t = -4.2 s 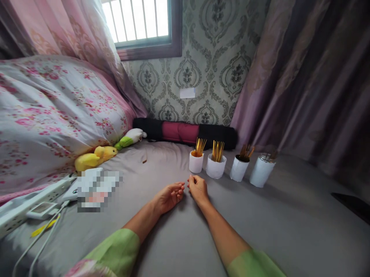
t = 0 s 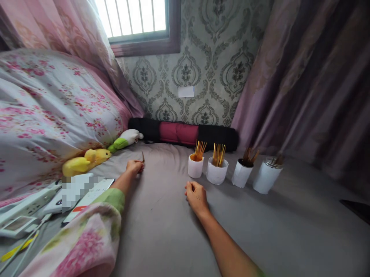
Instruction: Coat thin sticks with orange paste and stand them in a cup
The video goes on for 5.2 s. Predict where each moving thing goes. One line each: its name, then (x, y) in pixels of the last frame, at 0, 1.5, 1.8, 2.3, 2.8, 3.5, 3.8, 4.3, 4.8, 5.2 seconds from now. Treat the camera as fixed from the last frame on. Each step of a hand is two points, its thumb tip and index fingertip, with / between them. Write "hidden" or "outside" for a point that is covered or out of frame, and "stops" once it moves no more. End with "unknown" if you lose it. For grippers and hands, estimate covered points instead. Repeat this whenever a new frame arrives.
thin gold brush-like stick: (143, 158) (160, 171) (167, 176) (172, 177) (176, 172) (182, 172) (183, 179) (187, 181) stops
left hand: (144, 165)/(143, 163) (166, 181)/(166, 177) (173, 188)/(173, 183) (177, 195)/(179, 190) (176, 196)/(180, 190) (176, 196)/(181, 192) (176, 198)/(182, 194) (177, 200)/(183, 197) stops

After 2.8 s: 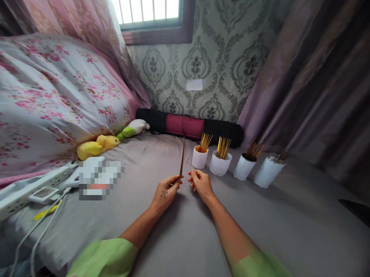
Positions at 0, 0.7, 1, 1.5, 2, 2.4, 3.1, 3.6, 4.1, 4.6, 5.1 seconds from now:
thin gold brush-like stick: (182, 160) (188, 160) (188, 167) (192, 169) (192, 169) (193, 170) stops
left hand: (181, 181)/(185, 177) (182, 181)/(187, 179) (181, 183)/(187, 180) (182, 185)/(187, 184) (183, 186)/(187, 186) (184, 187)/(187, 186) (183, 183)/(182, 180) (180, 182)/(180, 179) (176, 180)/(177, 178) stops
right hand: (191, 170)/(188, 174) (192, 167)/(187, 173) (194, 165)/(188, 172) (190, 168)/(187, 172) (190, 169)/(187, 173) (191, 169)/(188, 173) (191, 168)/(188, 172) (198, 165)/(195, 169) (205, 163)/(200, 166) (212, 163)/(208, 165) (213, 160)/(209, 164)

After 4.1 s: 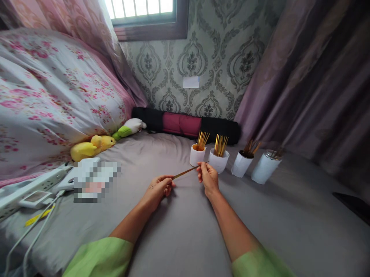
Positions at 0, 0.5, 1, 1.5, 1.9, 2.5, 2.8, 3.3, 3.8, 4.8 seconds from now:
thin gold brush-like stick: (188, 171) (187, 172) (190, 171) (198, 162) (211, 145) (212, 130) (205, 136) (199, 139) (199, 141) (199, 143)
left hand: (174, 179)/(174, 177) (173, 178)/(173, 177) (175, 179)/(175, 179) (177, 182)/(178, 183) (189, 190)/(191, 189) (221, 195)/(222, 194) (203, 180)/(204, 179) (192, 173)/(192, 170) stops
right hand: (202, 161)/(198, 164) (209, 161)/(205, 163) (210, 158)/(207, 162) (216, 143)/(214, 150) (231, 124)/(227, 130) (222, 111)/(218, 118) (210, 119)/(207, 123) (201, 126)/(198, 131) (198, 129)/(197, 135) (201, 131)/(199, 132)

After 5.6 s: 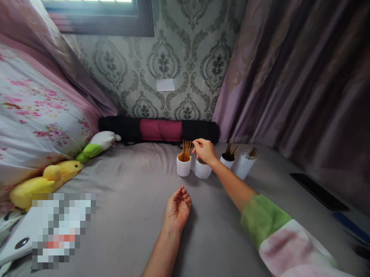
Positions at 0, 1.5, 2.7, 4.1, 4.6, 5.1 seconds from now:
tall white cup with silver rim: (245, 165) (245, 165) (251, 166) (247, 148) (244, 146) (244, 145)
left hand: (182, 190)/(183, 188) (240, 172)/(243, 161) (238, 172)/(239, 161) (235, 172)/(237, 160) stops
right hand: (193, 142)/(191, 144) (257, 158)/(255, 156) (251, 155)/(251, 158) (246, 139)/(245, 140) (243, 137)/(242, 138) (242, 137)/(241, 137)

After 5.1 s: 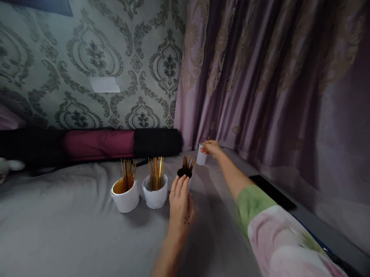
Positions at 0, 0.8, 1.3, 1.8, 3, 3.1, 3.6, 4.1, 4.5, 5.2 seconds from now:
white cup with black interior: (184, 178) (184, 178) (184, 178) (184, 178) (185, 182) (187, 181) (200, 168) (206, 163) stops
left hand: (188, 194)/(190, 177) (187, 195)/(190, 177) (186, 194)/(187, 177) (184, 193)/(185, 177) (168, 190)/(167, 181) stops
right hand: (201, 143)/(201, 144) (203, 142)/(201, 141) (206, 153)/(203, 153) (188, 180)/(184, 178) (189, 176)/(188, 180) (191, 174)/(190, 178) (204, 163)/(203, 165) (209, 157)/(208, 160) (209, 154)/(208, 156) (207, 157)/(206, 158)

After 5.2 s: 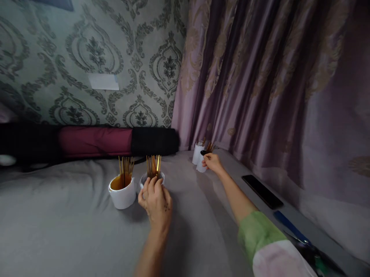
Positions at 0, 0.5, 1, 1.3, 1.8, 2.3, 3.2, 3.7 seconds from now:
wide white cup of gold sticks: (152, 184) (152, 184) (152, 184) (150, 185) (159, 183) (165, 182) (188, 179) (206, 175)
left hand: (163, 188)/(164, 178) (162, 187)/(164, 179) (161, 187)/(164, 181) (161, 186)/(164, 181) (166, 187)/(170, 182) (169, 188)/(173, 183) (166, 190)/(167, 180) (165, 193)/(168, 184)
right hand: (203, 157)/(202, 158) (203, 157)/(204, 153) (180, 169)/(177, 166) (166, 178)/(162, 177) (170, 180)/(166, 185) (173, 183)/(170, 186) (191, 175)/(189, 178) (207, 172)/(206, 175)

